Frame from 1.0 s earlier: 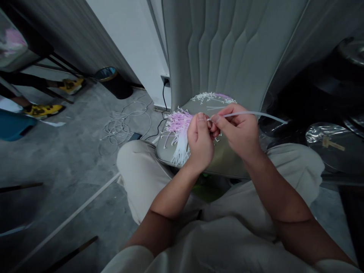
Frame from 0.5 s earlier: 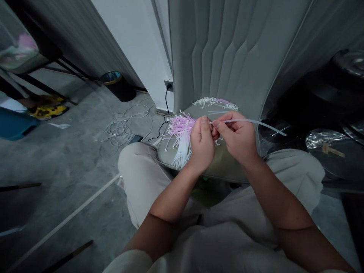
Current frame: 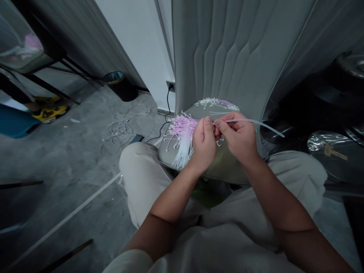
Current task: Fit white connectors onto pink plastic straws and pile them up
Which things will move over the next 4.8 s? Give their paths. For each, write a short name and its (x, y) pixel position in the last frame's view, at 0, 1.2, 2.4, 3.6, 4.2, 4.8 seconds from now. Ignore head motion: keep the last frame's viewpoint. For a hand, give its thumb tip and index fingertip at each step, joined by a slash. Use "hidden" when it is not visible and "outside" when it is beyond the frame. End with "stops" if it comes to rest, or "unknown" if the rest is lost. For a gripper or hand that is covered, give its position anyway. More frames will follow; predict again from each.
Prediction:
pale pink plastic straw: (250, 121) (251, 122) (247, 121) (244, 120) (236, 130) (236, 130)
small white connector: (213, 123) hidden hidden (214, 122) (201, 135) (202, 138)
left hand: (209, 118)/(214, 132) (208, 117)/(213, 132) (207, 119)/(212, 131) (209, 117)/(212, 131) (188, 110)/(224, 115) (187, 113)/(227, 120)
right hand: (215, 121)/(219, 125) (214, 121)/(217, 126) (212, 123)/(217, 126) (217, 118)/(220, 124) (203, 131)/(207, 137) (202, 135)/(206, 139)

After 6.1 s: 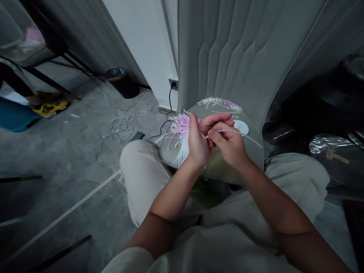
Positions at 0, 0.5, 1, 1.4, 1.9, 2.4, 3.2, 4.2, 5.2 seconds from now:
pale pink plastic straw: (237, 133) (239, 142) (240, 147) (234, 153) (241, 144) (234, 150) (233, 157) (271, 132) (256, 141)
small white connector: (206, 137) hidden hidden hidden (209, 140) (208, 140) hidden (232, 128) (223, 120)
left hand: (187, 113)/(230, 118) (195, 112)/(236, 118) (200, 112)/(237, 123) (201, 114)/(237, 124) (202, 111)/(238, 119) (192, 109)/(235, 121) (194, 115)/(237, 124) (229, 132)/(232, 122) (224, 124)/(222, 123)
right hand: (209, 130)/(211, 141) (209, 133)/(210, 144) (210, 136)/(210, 145) (209, 140)/(207, 148) (212, 133)/(215, 147) (207, 136)/(206, 146) (205, 143)/(205, 152) (241, 117)/(237, 138) (267, 104)/(262, 102)

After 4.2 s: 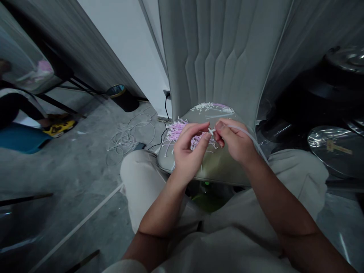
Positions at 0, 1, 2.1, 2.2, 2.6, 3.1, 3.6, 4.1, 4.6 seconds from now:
pale pink plastic straw: (246, 132) (238, 141) (215, 170) (215, 172) (215, 177) (215, 176) (215, 168) (213, 166) (212, 167)
small white connector: (211, 131) (205, 125) hidden hidden hidden hidden hidden hidden hidden
left hand: (210, 136)/(210, 126) (205, 128)/(205, 127) (212, 148)/(213, 124) (213, 149)/(212, 126) (215, 145)/(213, 130) (213, 144)/(212, 132) (212, 137)/(210, 126) (213, 141)/(212, 123) (213, 138)/(214, 124)
right hand: (216, 121)/(219, 141) (243, 106)/(240, 104) (206, 134)/(202, 143) (205, 135)/(202, 144) (203, 136)/(203, 145) (202, 136)/(202, 143) (203, 132)/(202, 139) (204, 133)/(202, 140) (207, 133)/(207, 140)

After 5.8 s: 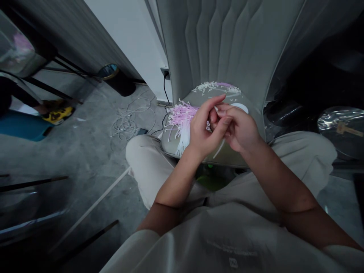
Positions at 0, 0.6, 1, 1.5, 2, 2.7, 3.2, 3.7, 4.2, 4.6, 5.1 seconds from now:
pale pink plastic straw: (218, 152) (224, 150) (223, 149) (222, 149) (222, 149) (220, 149) (219, 153) (212, 164) (214, 156) (226, 139) (228, 141)
left hand: (229, 122)/(227, 96) (232, 122)/(231, 97) (234, 129)/(233, 100) (234, 129)/(229, 95) (232, 130)/(228, 98) (227, 125)/(226, 104) (220, 125)/(219, 107) (218, 132)/(216, 114) (219, 127)/(220, 111) (220, 121)/(216, 86) (224, 119)/(224, 98)
right hand: (216, 112)/(216, 120) (219, 111)/(219, 121) (219, 113)/(223, 125) (221, 114)/(224, 126) (219, 113)/(224, 125) (216, 116)/(222, 123) (210, 119)/(216, 126) (204, 125)/(210, 133) (206, 123)/(213, 130) (213, 110)/(218, 124) (215, 108)/(208, 118)

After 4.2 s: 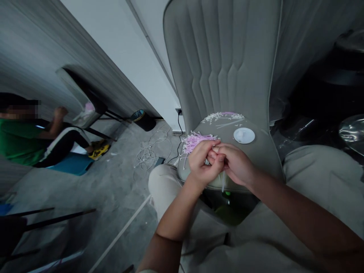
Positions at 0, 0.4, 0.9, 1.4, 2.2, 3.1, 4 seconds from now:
pale pink plastic straw: (224, 182) (231, 166) (233, 168) hidden hidden (218, 143) hidden
left hand: (224, 156)/(222, 144) (225, 151)/(216, 127) (227, 150)/(225, 134) (221, 149)/(223, 140) (214, 140)/(215, 140) (218, 152)/(219, 137) (220, 163)/(226, 148)
right hand: (213, 154)/(220, 159) (217, 144)/(223, 154) (219, 142)/(214, 150) (219, 143)/(214, 153) (216, 143)/(213, 148) (217, 147)/(218, 156) (212, 156)/(213, 166)

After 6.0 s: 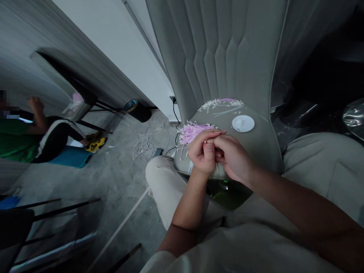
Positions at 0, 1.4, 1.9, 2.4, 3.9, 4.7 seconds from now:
left hand: (209, 145)/(220, 136) (211, 149)/(217, 132) (211, 151)/(217, 132) (211, 149)/(217, 134) (210, 148)/(219, 138) (207, 140)/(216, 126)
right hand: (210, 145)/(217, 153) (208, 145)/(207, 155) (209, 147)/(212, 158) (207, 144)/(205, 153) (207, 143)/(211, 153) (211, 140)/(217, 148)

